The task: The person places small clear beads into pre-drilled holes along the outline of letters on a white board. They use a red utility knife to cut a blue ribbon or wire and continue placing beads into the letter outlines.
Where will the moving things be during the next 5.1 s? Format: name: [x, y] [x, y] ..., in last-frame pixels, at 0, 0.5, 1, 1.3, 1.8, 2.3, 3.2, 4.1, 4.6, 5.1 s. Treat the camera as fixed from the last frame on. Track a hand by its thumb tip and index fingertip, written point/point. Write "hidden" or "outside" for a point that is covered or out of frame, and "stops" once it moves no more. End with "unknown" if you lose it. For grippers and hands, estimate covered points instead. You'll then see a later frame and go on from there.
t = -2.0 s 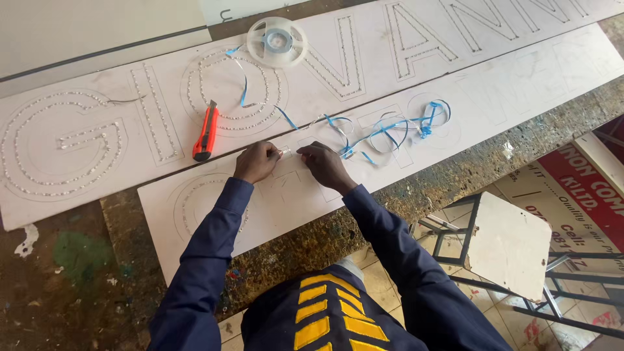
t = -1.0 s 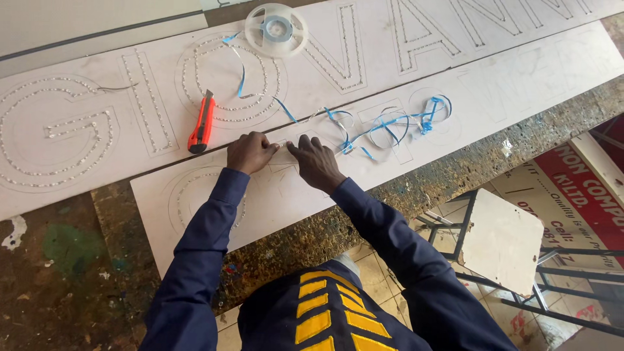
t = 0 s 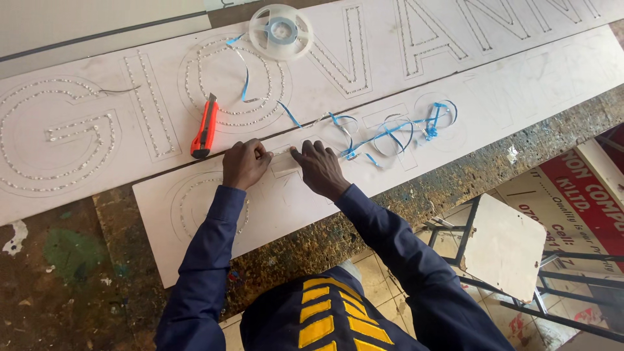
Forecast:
left hand: [268, 154]/[263, 156] [269, 155]/[265, 157] [269, 156]/[266, 157] [267, 156]/[267, 156] [269, 155]/[267, 155] [265, 160]/[261, 152] [254, 168]/[255, 164] [254, 164]/[254, 165] [251, 167]/[257, 166] [257, 167]/[258, 165]
right hand: [304, 162]/[292, 154] [303, 164]/[291, 153] [297, 152]/[282, 133] [298, 165]/[275, 145] [294, 176]/[268, 153] [297, 175]/[274, 157] [295, 180]/[266, 160] [290, 180]/[264, 165] [268, 191]/[262, 179] [273, 191]/[266, 170]

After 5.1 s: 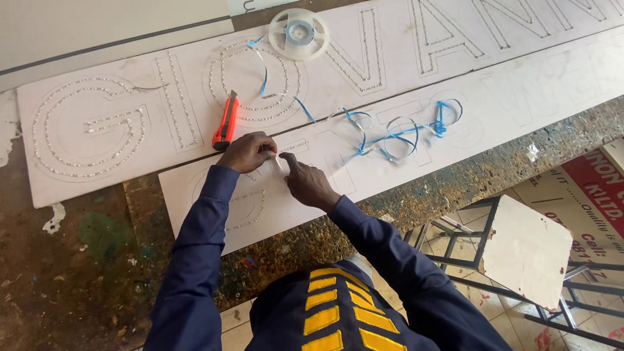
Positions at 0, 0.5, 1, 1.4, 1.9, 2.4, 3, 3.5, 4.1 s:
right hand: [287, 178]/[280, 158] [290, 185]/[286, 167] [289, 186]/[277, 169] [287, 186]/[278, 168] [286, 191]/[277, 171] [290, 185]/[279, 166] [292, 189]/[286, 177] [293, 194]/[286, 180] [290, 195]/[284, 181]

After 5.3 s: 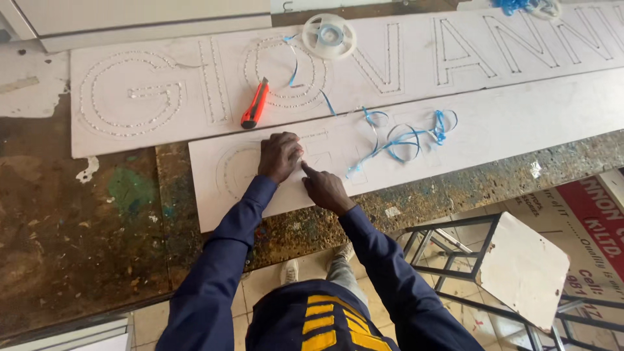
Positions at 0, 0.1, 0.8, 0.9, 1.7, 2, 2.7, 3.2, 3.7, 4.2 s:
left hand: [301, 151]/[300, 150] [301, 151]/[299, 149] [303, 160]/[300, 148] [303, 160]/[301, 148] [302, 166]/[301, 148] [304, 170]/[301, 149] [307, 173]/[301, 149] [311, 176]/[301, 148] [312, 175]/[301, 147] [310, 180]/[308, 167]
right hand: [305, 181]/[301, 165] [305, 181]/[301, 164] [306, 180]/[301, 169] [306, 180]/[301, 167] [307, 187]/[303, 174] [308, 188]/[304, 183] [313, 183]/[314, 182] [316, 187]/[312, 184] [319, 183]/[321, 184] [320, 184]/[320, 181]

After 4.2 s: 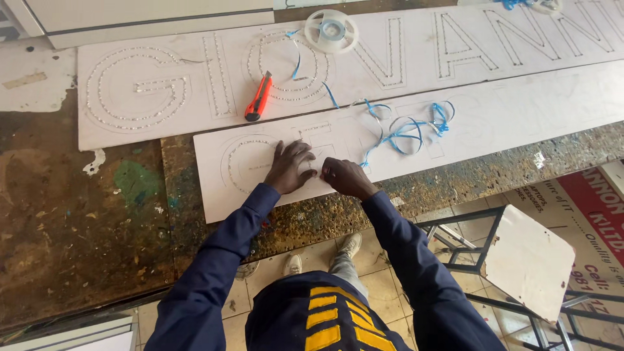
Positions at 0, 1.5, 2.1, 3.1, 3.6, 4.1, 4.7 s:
left hand: [315, 173]/[313, 160] [300, 149]/[306, 136] [303, 142]/[305, 136] [309, 157]/[302, 138] [312, 164]/[305, 146] [314, 175]/[305, 145] [315, 177]/[310, 159]
right hand: [325, 176]/[325, 173] [318, 170]/[319, 174] [317, 186]/[316, 182] [315, 188]/[313, 183] [316, 188]/[315, 178] [320, 186]/[320, 183] [322, 181]/[319, 180]

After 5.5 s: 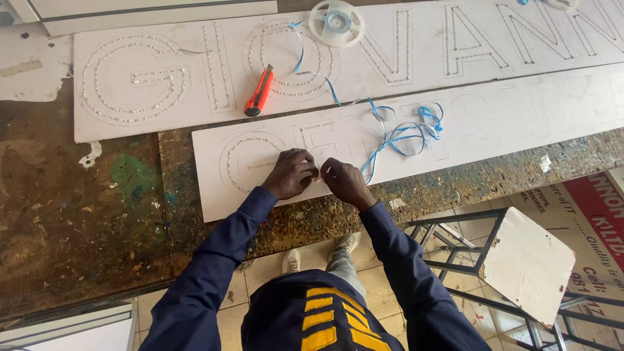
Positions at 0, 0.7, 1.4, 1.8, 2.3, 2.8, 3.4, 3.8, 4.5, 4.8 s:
left hand: [313, 179]/[312, 177] [316, 179]/[311, 178] [317, 181]/[316, 157] [316, 180]/[315, 159] [316, 180]/[316, 157] [324, 179]/[317, 157] [332, 175]/[327, 156] [338, 172]/[334, 160] [344, 170]/[345, 172] [345, 171]/[344, 172]
right hand: [326, 175]/[324, 172] [325, 175]/[325, 170] [338, 166]/[338, 161] [341, 169]/[342, 161] [339, 168]/[341, 164] [345, 169]/[345, 164] [355, 165]/[352, 159] [356, 165]/[355, 156] [349, 167]/[349, 160] [356, 178]/[352, 170]

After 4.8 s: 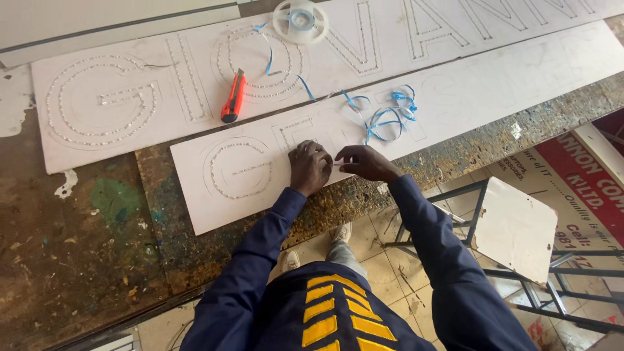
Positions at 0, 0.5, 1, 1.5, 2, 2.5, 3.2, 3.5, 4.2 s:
red utility knife: [234, 97] [234, 97] [234, 97] [234, 97] [234, 97] [233, 98] [286, 106] [334, 130] [334, 141]
left hand: [329, 164]/[328, 165] [329, 167]/[329, 164] [328, 167]/[327, 165] [329, 165]/[328, 165] [328, 166]/[326, 165] [329, 169]/[324, 147] [333, 163]/[331, 160] [331, 166]/[332, 165] [330, 166]/[328, 167]
right hand: [341, 169]/[336, 161] [357, 137]/[355, 134] [337, 148]/[335, 146] [339, 135]/[337, 135] [268, 127]/[260, 117] [237, 125]/[213, 96] [282, 117]/[285, 93] [329, 141]/[329, 125] [336, 155]/[338, 136]

